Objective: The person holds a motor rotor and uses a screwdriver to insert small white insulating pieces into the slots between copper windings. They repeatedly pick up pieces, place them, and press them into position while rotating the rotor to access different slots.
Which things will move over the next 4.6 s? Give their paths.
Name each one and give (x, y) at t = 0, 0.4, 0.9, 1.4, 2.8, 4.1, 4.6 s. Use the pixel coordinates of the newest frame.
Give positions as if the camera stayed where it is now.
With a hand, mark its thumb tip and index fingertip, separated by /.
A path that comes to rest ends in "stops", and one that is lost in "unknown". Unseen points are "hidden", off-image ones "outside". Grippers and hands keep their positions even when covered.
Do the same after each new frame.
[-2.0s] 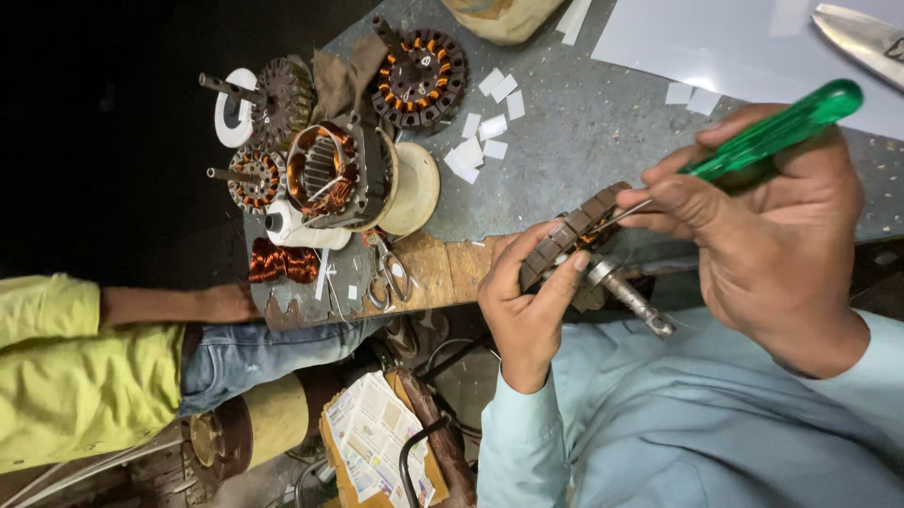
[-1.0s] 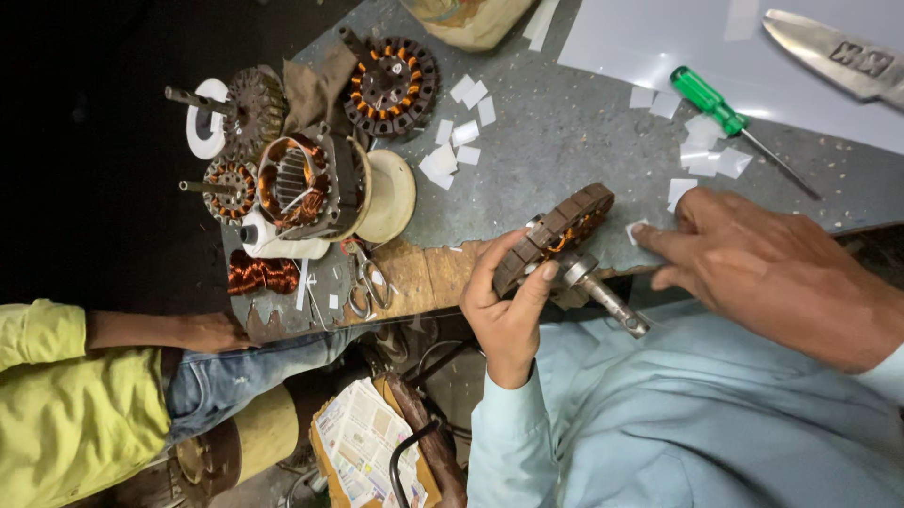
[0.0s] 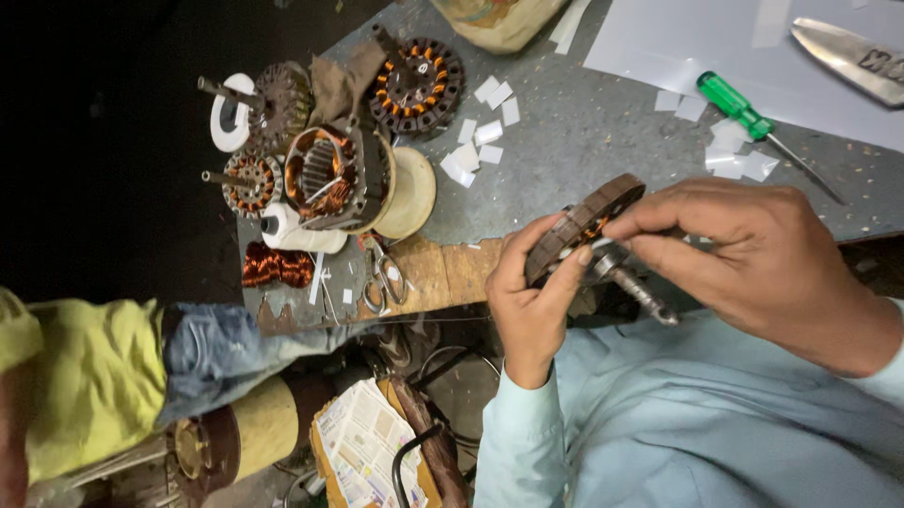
copper-wound motor rotor with steel shaft: (585, 230) (584, 229) (589, 227) (592, 229) (622, 286) (580, 225) (579, 228)
green-handled screwdriver: (763, 130) (763, 130) (763, 130) (763, 130) (763, 130) (739, 290) (674, 337)
small white insulating piece: (602, 241) (594, 236) (599, 236) (598, 236) (608, 279) hidden hidden
left hand: (584, 253)/(558, 219) (593, 253)/(566, 213) (595, 248)/(572, 218) (592, 252)/(571, 217) (629, 316)/(609, 289) (572, 240)/(551, 220) (569, 247)/(548, 222)
right hand: (644, 249)/(631, 229) (634, 241)/(619, 223) (639, 249)/(622, 228) (650, 264)/(614, 242) (660, 306)/(625, 278) (693, 294)/(690, 302) (661, 356)/(656, 342)

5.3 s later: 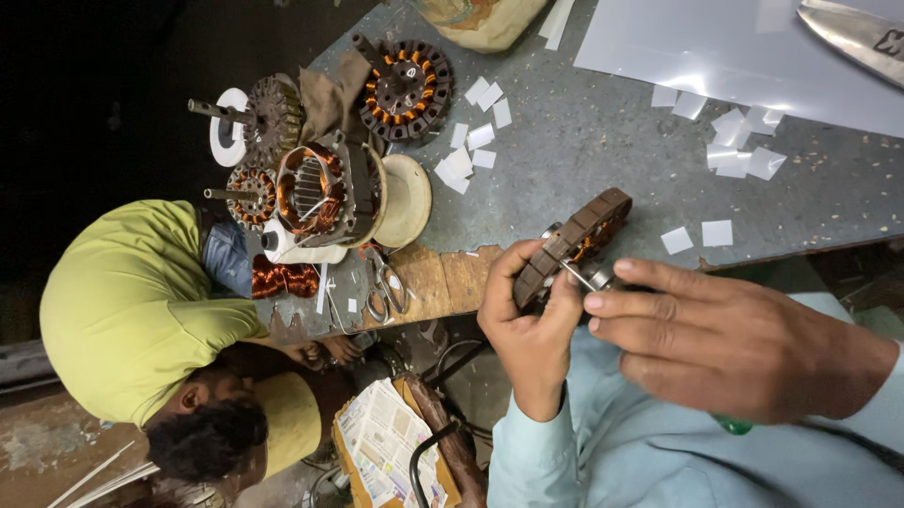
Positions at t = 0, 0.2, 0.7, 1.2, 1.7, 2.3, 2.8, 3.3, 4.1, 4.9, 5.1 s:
copper-wound motor rotor with steel shaft: (573, 248) (572, 252) (573, 250) (576, 254) (575, 264) (571, 254) (562, 266) (573, 253) stops
green-handled screwdriver: (664, 357) (662, 363) (676, 371) (683, 345) (660, 383) (703, 236) (587, 250) (691, 206) (760, 101) (777, 123) (777, 123)
small white insulating piece: (718, 233) (718, 233) (718, 233) (718, 233) (718, 233) (718, 233) (718, 233) (718, 233) (718, 233) (645, 229) (602, 237)
right hand: (638, 375)/(647, 360) (640, 391)/(649, 369) (657, 406)/(652, 376) (650, 382)/(638, 360) (646, 396)/(630, 372) (731, 255)/(733, 198) (588, 271)/(579, 229) (695, 203)/(689, 154) (742, 136)/(762, 101) (704, 246)/(676, 224) (634, 253)/(606, 222)

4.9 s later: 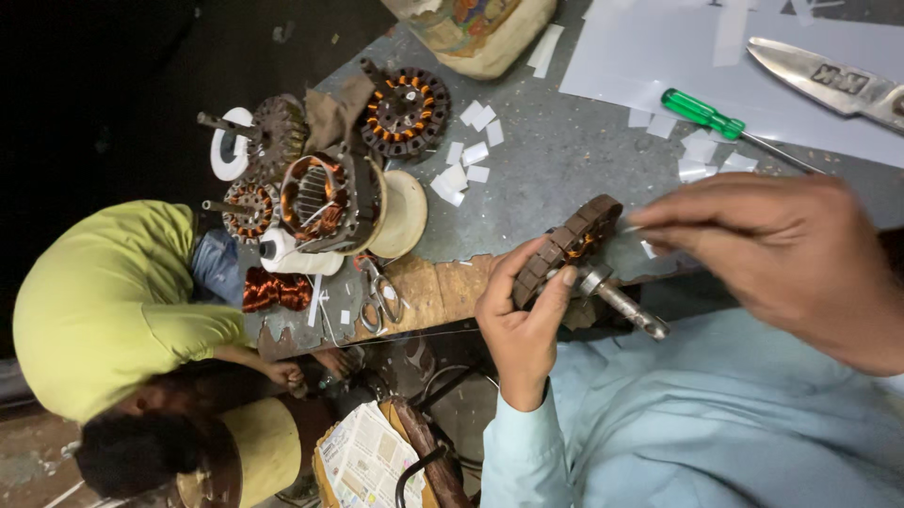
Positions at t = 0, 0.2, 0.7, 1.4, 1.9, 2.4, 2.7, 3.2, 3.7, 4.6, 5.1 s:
copper-wound motor rotor with steel shaft: (568, 253) (567, 247) (573, 248) (575, 252) (572, 249) (572, 251) (572, 252) (575, 257) (599, 297) (572, 263) (560, 254)
green-handled screwdriver: (737, 131) (737, 131) (737, 131) (737, 131) (737, 131) (737, 131) (737, 131) (737, 131) (737, 131) (741, 133) (700, 339)
small white insulating piece: (630, 229) (591, 234) (584, 253) (581, 257) (578, 256) (581, 255) (581, 259) (577, 264) hidden hidden hidden
left hand: (571, 271)/(543, 240) (573, 267)/(547, 235) (575, 274)/(537, 215) (579, 277)/(562, 226) (577, 274)/(550, 226) (576, 274)/(551, 250) (577, 277)/(553, 248) (575, 277)/(552, 244) (609, 311)/(586, 281) (565, 286)/(540, 259) (551, 269)/(533, 249)
right hand: (682, 240)/(657, 220) (621, 246)/(596, 217) (624, 267)/(597, 250) (622, 285)/(589, 259) (611, 273)/(589, 256) (626, 291)/(589, 265) (644, 290)/(608, 273) (603, 263)/(574, 236) (640, 303)/(602, 272) (701, 170)/(724, 130) (667, 350)/(663, 353)

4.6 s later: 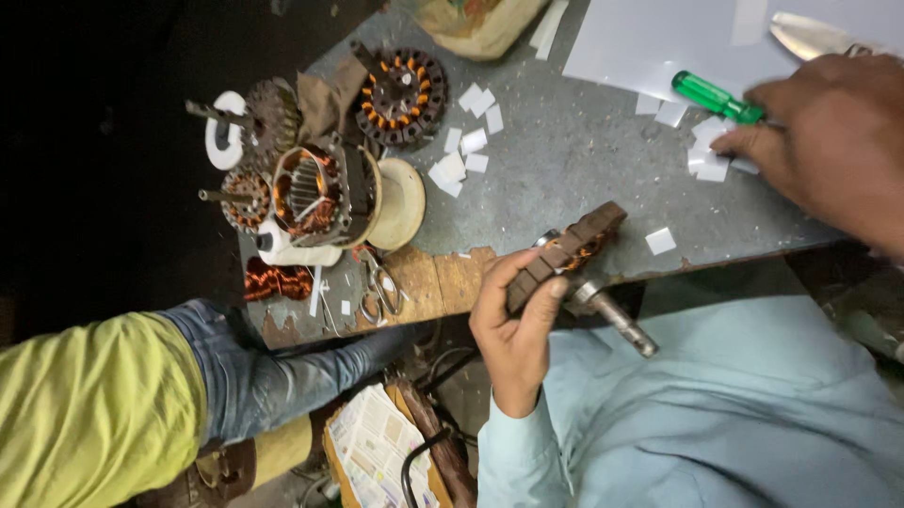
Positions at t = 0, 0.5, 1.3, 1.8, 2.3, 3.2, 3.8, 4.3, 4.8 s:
copper-wound motor rotor with steel shaft: (568, 258) (555, 248) (566, 248) (572, 250) (554, 247) (561, 249) (562, 252) (565, 250) (558, 253)
green-handled screwdriver: (754, 116) (687, 360) (659, 351) (674, 330) (666, 405) (621, 228) (670, 208) (629, 284) (750, 126)
left hand: (560, 282)/(534, 254) (546, 264)/(527, 243) (557, 269)/(537, 241) (567, 275)/(542, 244) (551, 270)/(521, 237) (569, 273)/(537, 231) (564, 275)/(538, 243) (564, 270)/(542, 239) (554, 278)/(529, 246)
right hand: (710, 154)/(737, 109) (663, 356)/(658, 361) (649, 374)/(679, 368) (635, 332)/(638, 345) (614, 403)/(628, 391) (618, 266)/(640, 211) (649, 211)/(668, 188) (614, 300)/(613, 276) (705, 203)/(690, 194)

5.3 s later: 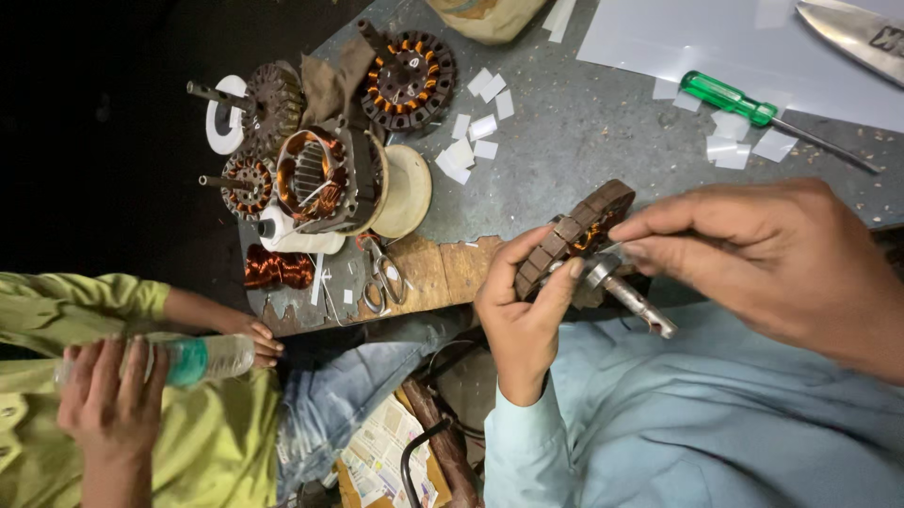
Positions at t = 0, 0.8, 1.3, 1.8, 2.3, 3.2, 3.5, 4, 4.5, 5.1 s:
copper-wound motor rotor with steel shaft: (575, 240) (571, 239) (575, 236) (562, 249) (578, 260) (570, 236) (576, 235) (570, 240) (564, 237) (558, 241)
green-handled screwdriver: (768, 117) (768, 117) (768, 117) (768, 117) (768, 117) (768, 117) (768, 117) (764, 116) (681, 184) (639, 159)
small white insulating piece: (614, 247) (577, 250) (584, 244) (563, 256) (565, 253) (568, 245) (580, 249) hidden hidden hidden
left hand: (573, 265)/(548, 231) (577, 263)/(556, 233) (577, 262)/(557, 227) (566, 265)/(540, 235) (584, 285)/(551, 245) (575, 261)/(546, 232) (588, 258)/(550, 230) (589, 266)/(530, 215) (575, 258)/(547, 216) (582, 256)/(553, 214)
right hand: (661, 257)/(641, 237) (637, 264)/(592, 245) (647, 282)/(597, 259) (599, 257)/(573, 230) (612, 261)/(579, 227) (591, 259)/(600, 239) (597, 246)/(605, 231) (733, 135)/(771, 110) (666, 204)/(632, 194) (616, 184)/(605, 153)

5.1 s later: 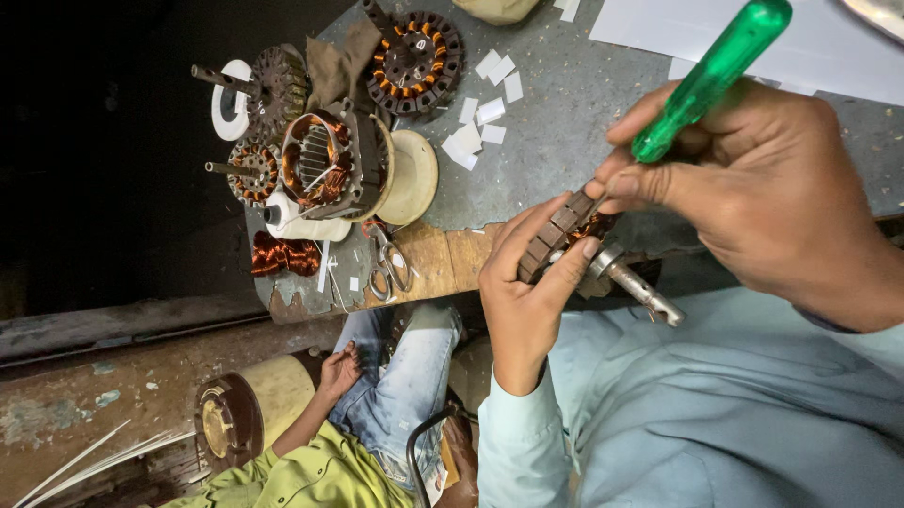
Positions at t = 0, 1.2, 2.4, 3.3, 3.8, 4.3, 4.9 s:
copper-wound motor rotor with steel shaft: (568, 231) (571, 230) (572, 234) (566, 237) (580, 258) (621, 298) (574, 235)
green-handled screwdriver: (654, 144) (780, 57) (789, 53) (789, 53) (789, 53) (789, 53) (815, 160)
small white insulating piece: (697, 151) (697, 151) (571, 243) (571, 248) hidden hidden hidden
left hand: (592, 248)/(563, 203) (580, 249)/(553, 205) (577, 263)/(561, 204) (571, 262)/(546, 222) (581, 283)/(556, 241) (616, 328)/(598, 293) (566, 254)/(542, 233)
right hand: (630, 171)/(618, 139) (782, 86)/(782, 65) (617, 246)/(599, 230) (596, 251)/(556, 196) (610, 264)/(593, 236) (661, 319)/(615, 256) (713, 180)/(733, 154)

